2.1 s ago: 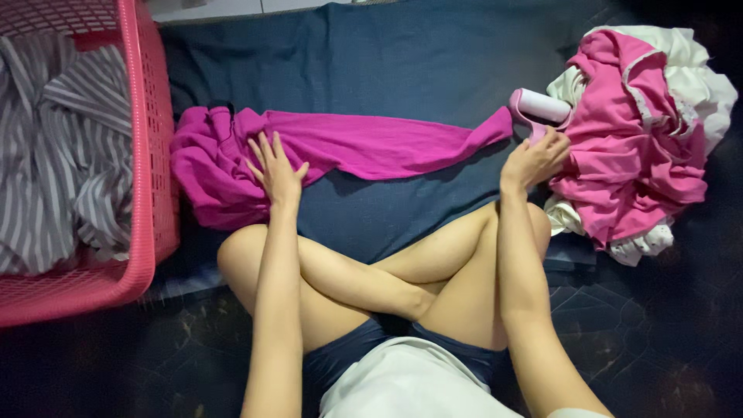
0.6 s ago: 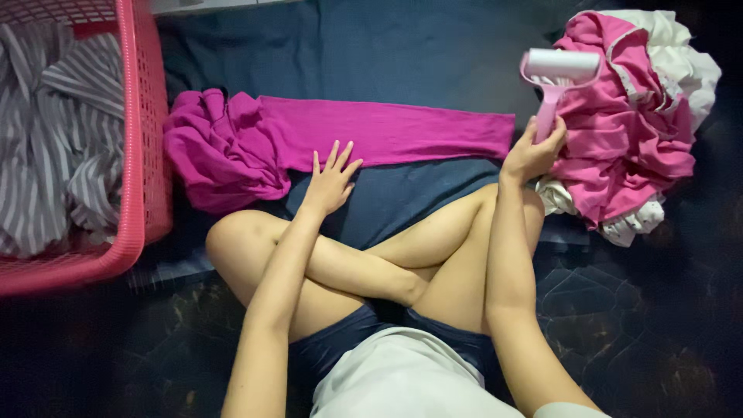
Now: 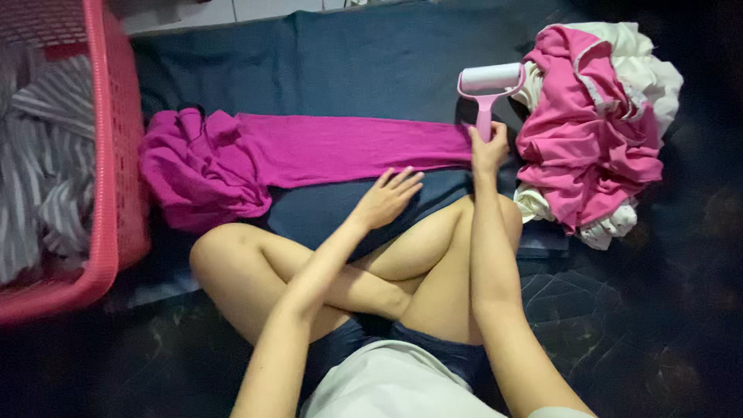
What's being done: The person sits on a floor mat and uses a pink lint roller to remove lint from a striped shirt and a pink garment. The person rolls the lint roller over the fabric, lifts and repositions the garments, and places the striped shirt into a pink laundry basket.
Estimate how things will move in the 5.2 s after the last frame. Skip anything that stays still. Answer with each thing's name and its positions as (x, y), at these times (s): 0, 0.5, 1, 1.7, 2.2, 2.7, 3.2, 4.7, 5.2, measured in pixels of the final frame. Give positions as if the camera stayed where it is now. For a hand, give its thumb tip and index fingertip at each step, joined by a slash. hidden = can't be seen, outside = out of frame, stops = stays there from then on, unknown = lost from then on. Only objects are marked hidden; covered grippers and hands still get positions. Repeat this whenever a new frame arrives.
pink lint roller: (490, 89) (489, 88) (373, 146) (489, 162) (407, 143) (415, 138) (522, 132) (495, 157) (409, 135)
left hand: (405, 201)/(420, 182) (430, 195)/(444, 181) (314, 166)/(309, 139) (339, 175)/(321, 141) (333, 173)/(313, 141) (323, 173)/(304, 140) stops
right hand: (474, 125)/(488, 124) (481, 119)/(489, 118) (404, 162)/(395, 139) (507, 164)/(505, 154) (433, 149)/(427, 137) (432, 132)/(440, 124) (534, 131)/(545, 122) (515, 156)/(529, 161) (432, 137)/(439, 136)

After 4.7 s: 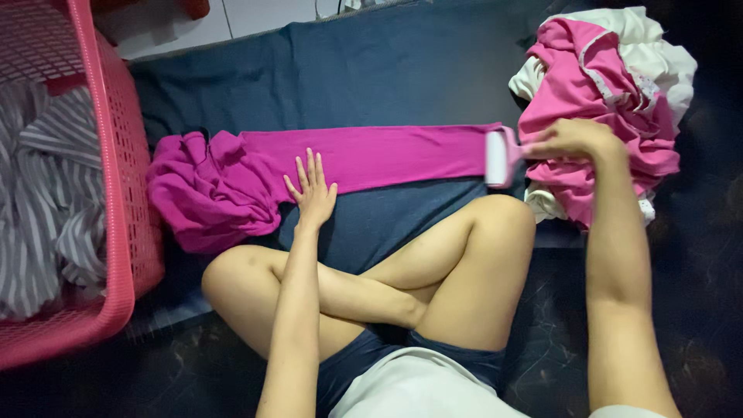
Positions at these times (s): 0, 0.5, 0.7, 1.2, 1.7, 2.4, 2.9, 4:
pink lint roller: (504, 157) (418, 142) (396, 139) (498, 88) (449, 82) (508, 92) (459, 157) (473, 108)
left hand: (336, 187)/(315, 155) (335, 184)/(313, 153) (335, 186)/(315, 155) (335, 185)/(315, 153) (334, 186)/(313, 154) (335, 184)/(314, 152) (376, 198)/(385, 168) (382, 207)/(394, 183)
right hand: (525, 154)/(538, 158) (441, 143)/(447, 141) (424, 138)/(430, 139) (512, 124)/(513, 128) (444, 119)/(449, 117) (505, 138)/(518, 133) (454, 181)/(469, 151) (464, 135)/(484, 112)

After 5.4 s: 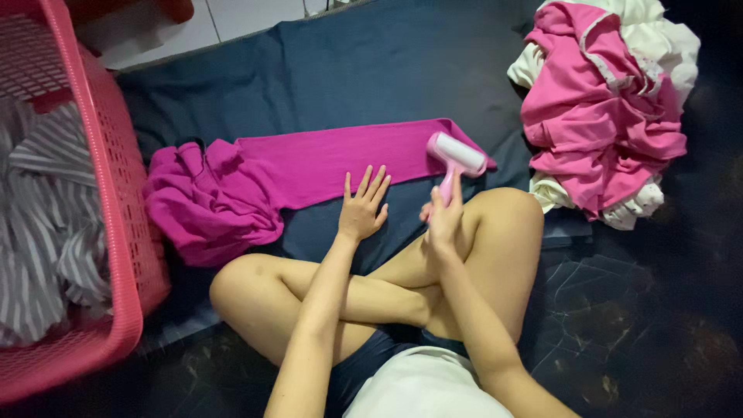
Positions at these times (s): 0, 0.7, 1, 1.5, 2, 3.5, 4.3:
pink lint roller: (455, 160) (558, 119) (474, 145) (481, 119) (461, 96) (379, 112) (361, 89)
magenta long-sleeved garment: (286, 176) (289, 175) (289, 174) (291, 175) (292, 176) (306, 169) (309, 166)
left hand: (386, 206)/(388, 176) (386, 205)/(390, 176) (385, 206)/(390, 177) (387, 206)/(392, 177) (388, 207)/(394, 179) (376, 211)/(372, 188) (367, 207)/(365, 194)
right hand: (435, 188)/(457, 166) (500, 164)/(534, 142) (453, 173)/(475, 152) (449, 169)/(463, 145) (448, 126)/(460, 100) (387, 128)/(393, 109) (370, 120)/(374, 103)

